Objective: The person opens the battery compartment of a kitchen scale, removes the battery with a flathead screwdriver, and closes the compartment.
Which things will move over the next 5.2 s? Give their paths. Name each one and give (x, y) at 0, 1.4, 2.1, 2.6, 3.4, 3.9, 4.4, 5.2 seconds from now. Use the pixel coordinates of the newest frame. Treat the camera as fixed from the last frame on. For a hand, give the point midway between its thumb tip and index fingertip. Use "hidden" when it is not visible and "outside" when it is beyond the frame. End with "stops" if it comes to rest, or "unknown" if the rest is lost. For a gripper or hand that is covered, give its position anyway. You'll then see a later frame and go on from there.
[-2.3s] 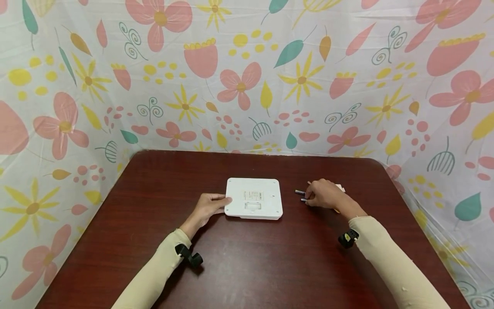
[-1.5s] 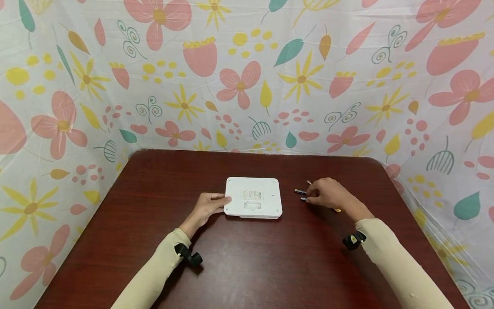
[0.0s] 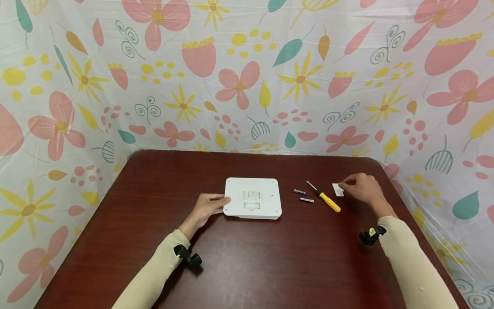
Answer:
small white battery cover: (338, 190) (340, 186) (335, 180) (323, 173) (305, 175) (286, 177) (267, 186) (253, 202)
right hand: (348, 185) (351, 185) (348, 180) (336, 173) (316, 174) (296, 178) (275, 188) (263, 205)

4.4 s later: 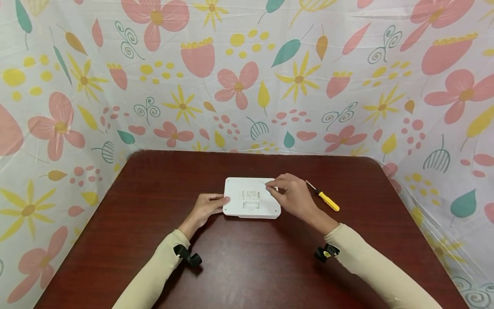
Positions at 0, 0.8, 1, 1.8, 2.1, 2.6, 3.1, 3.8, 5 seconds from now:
small white battery cover: (266, 185) (252, 201) (251, 203) stops
right hand: (274, 188) (262, 204) (262, 207) (261, 210) (261, 210) (262, 209) (263, 212) (261, 207) (287, 197)

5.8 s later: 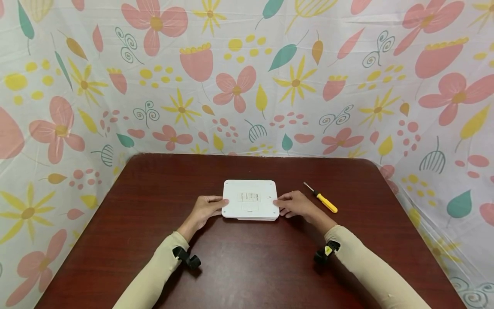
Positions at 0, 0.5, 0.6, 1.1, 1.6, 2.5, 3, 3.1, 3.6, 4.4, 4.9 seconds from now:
white digital kitchen scale: (250, 200) (250, 200) (250, 200) (250, 199) (251, 194) (249, 189) (251, 189) (252, 190) (253, 197) (251, 205) (250, 209)

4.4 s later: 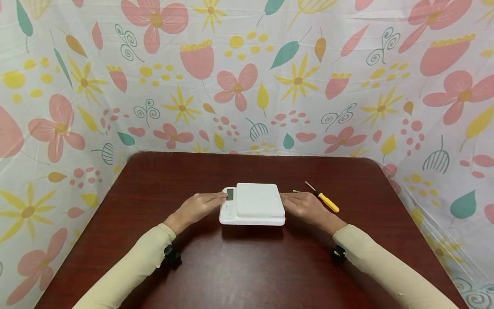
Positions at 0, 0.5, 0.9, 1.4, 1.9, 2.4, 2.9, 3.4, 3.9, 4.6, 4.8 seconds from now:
white digital kitchen scale: (252, 204) (251, 208) (252, 209) (251, 211) (251, 213) stops
right hand: (288, 201) (287, 206) (287, 206) (287, 207) (287, 208) (287, 210) (288, 210) (291, 209) (287, 229) (283, 235) (284, 236)

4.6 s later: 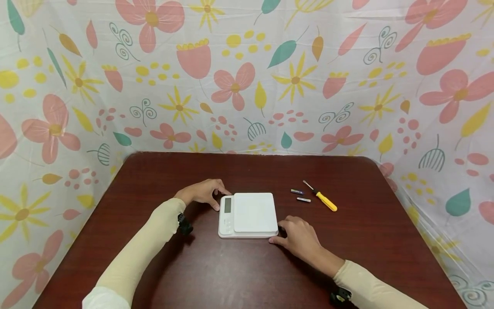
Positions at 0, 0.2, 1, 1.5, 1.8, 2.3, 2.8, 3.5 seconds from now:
left hand: (234, 203) (234, 204) (233, 207) (230, 210) (229, 213) (231, 221) (233, 230) (235, 235)
right hand: (281, 235) (282, 236) (286, 234) (286, 220) (285, 210) (281, 200) (276, 197) (270, 194)

